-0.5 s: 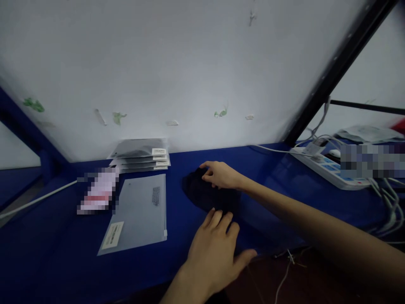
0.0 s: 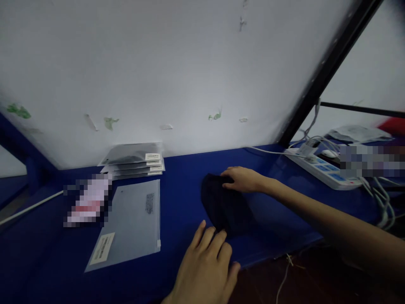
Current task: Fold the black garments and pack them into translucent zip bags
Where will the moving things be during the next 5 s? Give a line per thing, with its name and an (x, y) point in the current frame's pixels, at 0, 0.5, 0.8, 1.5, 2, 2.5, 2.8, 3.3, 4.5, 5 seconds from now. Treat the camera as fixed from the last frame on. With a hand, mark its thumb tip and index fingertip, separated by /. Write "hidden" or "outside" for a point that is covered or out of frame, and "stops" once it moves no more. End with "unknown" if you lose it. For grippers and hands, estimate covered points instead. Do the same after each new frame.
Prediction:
black sock: (227, 205) (243, 215) (249, 225) (217, 212) (213, 209) (202, 195) (198, 194) (202, 201) (192, 195) (193, 188)
translucent zip bag with white label: (130, 222) (136, 214) (177, 195) (187, 190) (191, 182) (195, 179) (192, 181) (193, 184) (185, 179) (191, 183)
left hand: (239, 261)/(233, 251) (163, 218)/(157, 218) (186, 209)/(189, 211) (191, 202)/(196, 205) (197, 187)/(196, 191) (180, 199)/(182, 203) (182, 205)/(184, 208) (184, 204)/(184, 208) (173, 198)/(181, 194) (180, 203)/(179, 196)
right hand: (224, 185)/(220, 177) (245, 194)/(241, 187) (248, 200)/(241, 194) (216, 189)/(210, 184) (206, 216)/(201, 214) (202, 193)/(199, 193) (196, 188)/(193, 187) (206, 227)/(194, 216) (209, 195)/(206, 179) (217, 194)/(211, 189)

